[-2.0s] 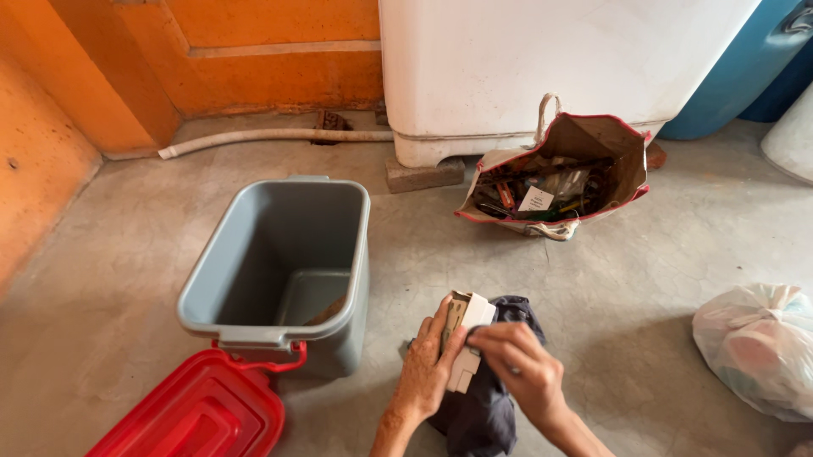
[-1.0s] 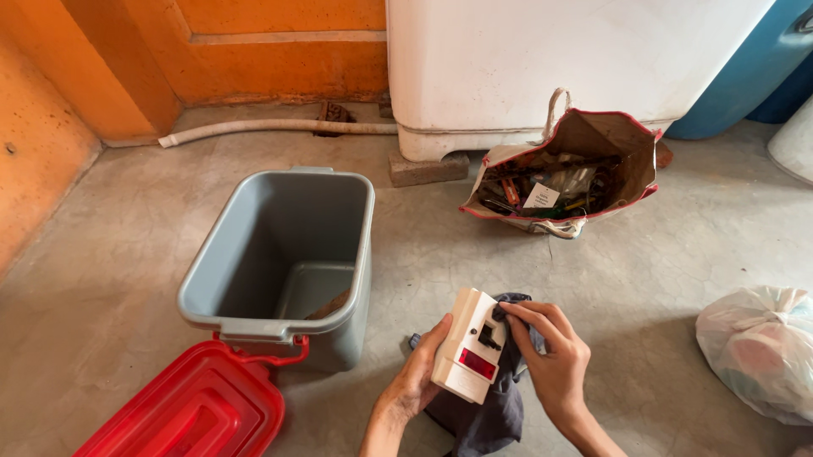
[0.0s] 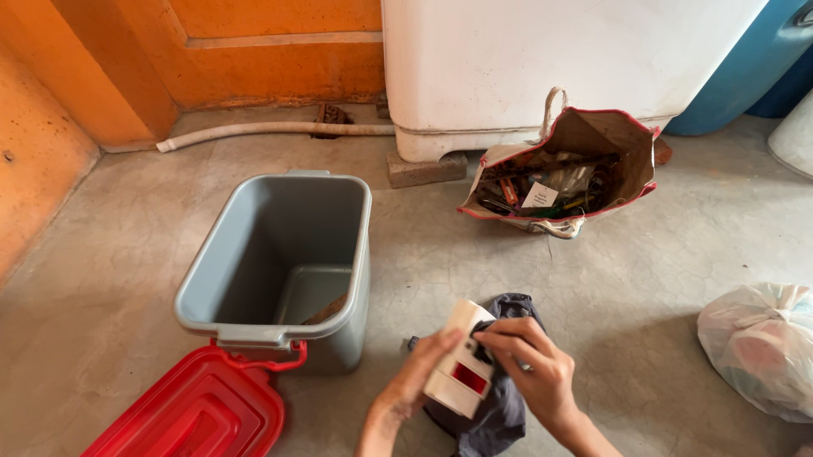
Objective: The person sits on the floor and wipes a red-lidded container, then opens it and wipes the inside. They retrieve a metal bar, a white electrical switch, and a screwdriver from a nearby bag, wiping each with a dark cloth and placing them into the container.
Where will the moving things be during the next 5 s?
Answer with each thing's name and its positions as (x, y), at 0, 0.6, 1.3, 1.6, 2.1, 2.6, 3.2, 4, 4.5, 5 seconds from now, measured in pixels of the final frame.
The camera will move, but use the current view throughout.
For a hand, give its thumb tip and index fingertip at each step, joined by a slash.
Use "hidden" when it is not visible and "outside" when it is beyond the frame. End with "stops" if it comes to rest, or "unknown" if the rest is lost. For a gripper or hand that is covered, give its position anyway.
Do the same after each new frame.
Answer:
white electrical switch: (462, 362) (466, 349) (447, 344) (457, 353) (456, 350) (453, 354) (455, 365) (451, 360) (455, 351) (444, 329)
dark cloth: (493, 404) (491, 410) (491, 396) (487, 401) (488, 400) (490, 400) (493, 405) (484, 412) (480, 412) (477, 407)
left hand: (454, 335)/(471, 338) (435, 323)/(474, 321) (417, 317)/(457, 327) (432, 324)/(472, 338) (430, 320)/(470, 337) (430, 324)/(468, 342) (437, 327)/(473, 345) (430, 330)/(461, 336) (431, 324)/(461, 334) (400, 316)/(439, 305)
right hand: (492, 343)/(486, 332) (501, 324)/(492, 292) (468, 381)/(452, 368) (504, 339)/(486, 319) (499, 344)/(483, 327) (508, 341)/(491, 317) (504, 348)/(485, 338) (490, 340)/(475, 320) (493, 349)/(477, 324) (502, 346)/(499, 329)

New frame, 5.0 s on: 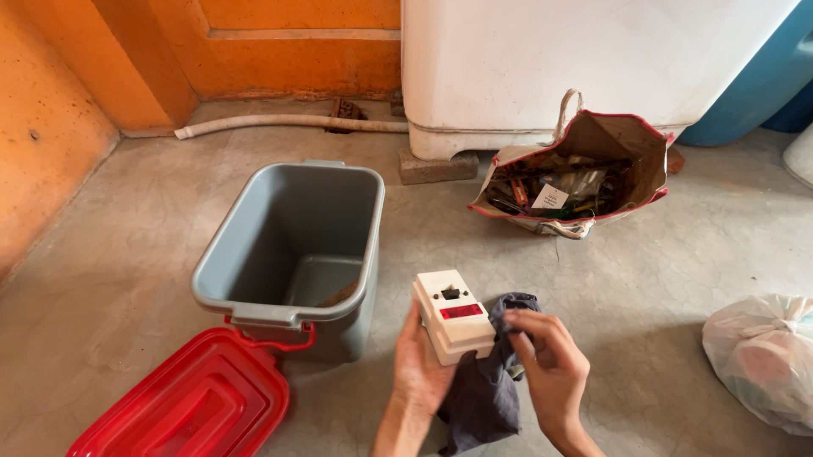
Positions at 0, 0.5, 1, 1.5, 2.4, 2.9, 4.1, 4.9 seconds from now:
white electrical switch: (453, 316) (445, 314) (447, 316) (473, 354) (472, 326) (488, 340) (492, 344) (473, 334)
left hand: (411, 301)/(450, 293) (413, 305)/(431, 295) (441, 301)/(422, 289) (468, 313)/(484, 312) (486, 359)/(464, 300) (494, 362)/(496, 306) (490, 366)/(494, 314) (469, 322)/(456, 291)
right hand: (511, 334)/(509, 317) (490, 353)/(485, 334) (501, 354)/(486, 334) (518, 332)/(503, 313) (539, 317)/(542, 301) (516, 317)/(515, 301) (515, 321)/(512, 305) (506, 355)/(484, 337)

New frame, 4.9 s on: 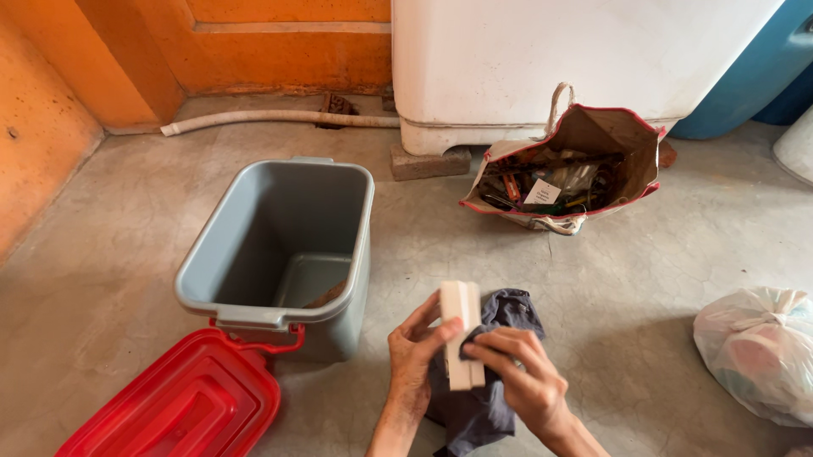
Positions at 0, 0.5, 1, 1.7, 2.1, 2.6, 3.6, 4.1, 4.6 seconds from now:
white electrical switch: (462, 335) (459, 338) (459, 343) (462, 355) (462, 345) (467, 353) (455, 343) (454, 320) (465, 325)
left hand: (458, 323)/(445, 291) (452, 322)/(447, 299) (431, 313)/(471, 319) (452, 330)/(469, 324) (445, 323)/(464, 318) (454, 327)/(474, 325) (437, 325)/(453, 324) (446, 318)/(424, 291) (460, 331)/(461, 320)
right hand: (495, 357)/(472, 339) (496, 356)/(471, 340) (482, 354)/(471, 346) (493, 338)/(479, 326) (484, 354)/(470, 342) (512, 319)/(503, 299) (502, 327)/(484, 302) (489, 327)/(477, 307) (489, 328)/(475, 329)

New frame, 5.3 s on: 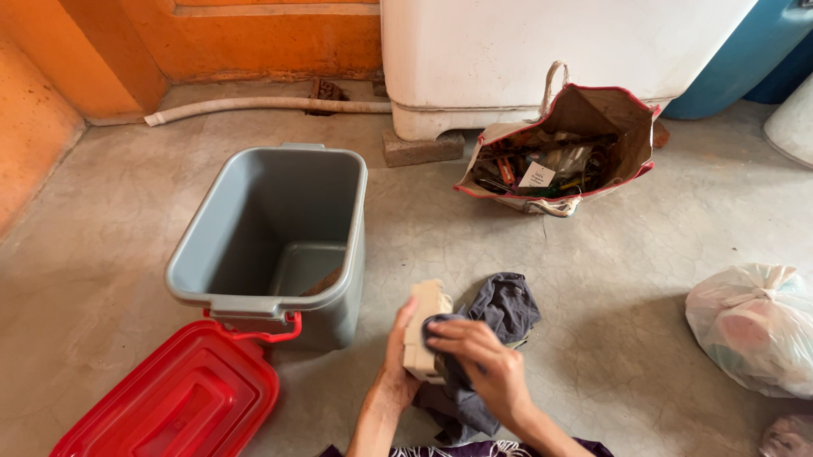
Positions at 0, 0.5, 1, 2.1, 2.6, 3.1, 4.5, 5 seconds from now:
white electrical switch: (426, 331) (439, 337) (445, 333) (412, 302) (411, 301) (420, 313) (391, 280) (406, 290)
dark cloth: (479, 368) (489, 331) (483, 368) (459, 370) (460, 363) (466, 374) (458, 351) (457, 362)
left hand: (406, 296)/(444, 305) (419, 300)/(462, 317) (415, 302)/(450, 313) (384, 296)/(417, 291) (381, 289)/(413, 286) (397, 302)/(422, 303) (356, 274)/(392, 262) (382, 282)/(405, 270)
right hand: (452, 353)/(434, 338) (456, 337)/(448, 327) (486, 316)/(477, 301) (433, 319)/(416, 307) (446, 309)/(429, 297) (437, 338)/(414, 322) (434, 295)/(420, 266) (443, 298)/(432, 273)

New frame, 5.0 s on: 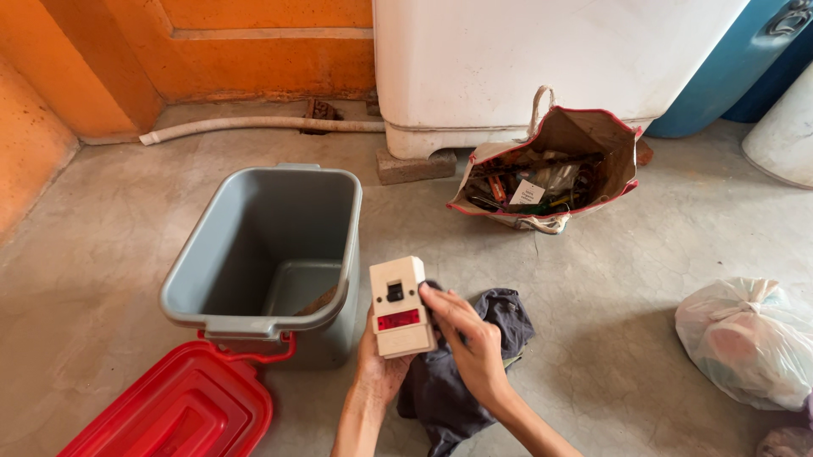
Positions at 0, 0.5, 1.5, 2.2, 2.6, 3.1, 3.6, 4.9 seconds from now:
white electrical switch: (400, 307) (394, 301) (389, 299) (399, 309) (398, 291) (285, 223) (262, 234) (286, 250)
dark cloth: (451, 378) (446, 374) (440, 389) (450, 384) (447, 376) (449, 368) (444, 358) (443, 340)
left hand: (377, 299)/(400, 287) (356, 297)/(390, 282) (355, 297)/(366, 281) (363, 306)/(393, 290) (380, 289)/(367, 266) (304, 224)/(246, 202) (276, 248)/(241, 218) (269, 252)/(280, 227)
right hand: (437, 315)/(426, 290) (454, 332)/(440, 317) (422, 364)/(397, 332) (444, 335)/(431, 318) (460, 334)/(454, 322) (473, 290)/(472, 271) (473, 312)/(470, 295) (466, 325)/(462, 311)

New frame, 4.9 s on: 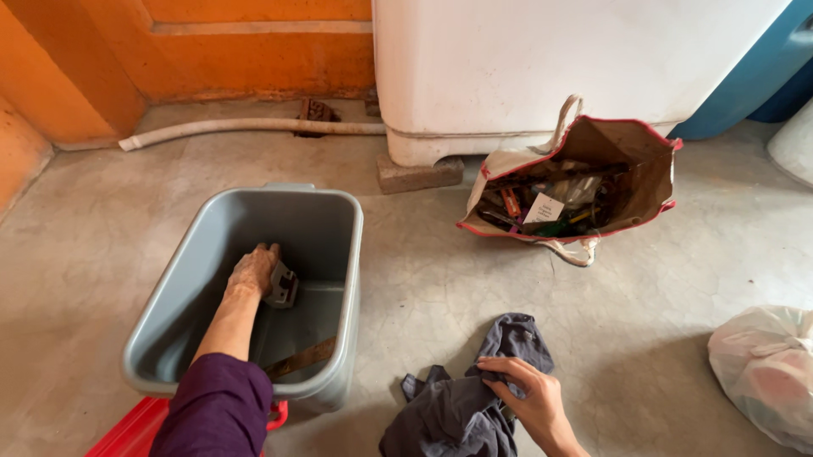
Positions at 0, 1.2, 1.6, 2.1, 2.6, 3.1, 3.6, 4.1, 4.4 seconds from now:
dark cloth: (461, 401) (470, 405) (480, 404) (531, 349) (533, 350) (543, 356) (531, 351) (472, 413) (491, 433)
green-handled screwdriver: (564, 225) (564, 225) (564, 225) (564, 225) (564, 225) (580, 228) (576, 225) (482, 257) (438, 325)
left hand: (262, 285)/(274, 255) (274, 274)/(278, 266) (472, 194)/(477, 195) (534, 237)/(521, 233) (532, 240)/(524, 234) (543, 244)/(544, 238) (560, 229)/(539, 217) (411, 245)/(410, 237) (356, 322)/(361, 307)
right hand: (488, 384)/(483, 366) (488, 384)/(482, 367) (494, 380)/(490, 363) (502, 386)/(501, 367) (504, 387)/(501, 371) (507, 384)/(511, 367) (512, 378)/(510, 364) (504, 378)/(506, 351) (510, 343)/(519, 312)

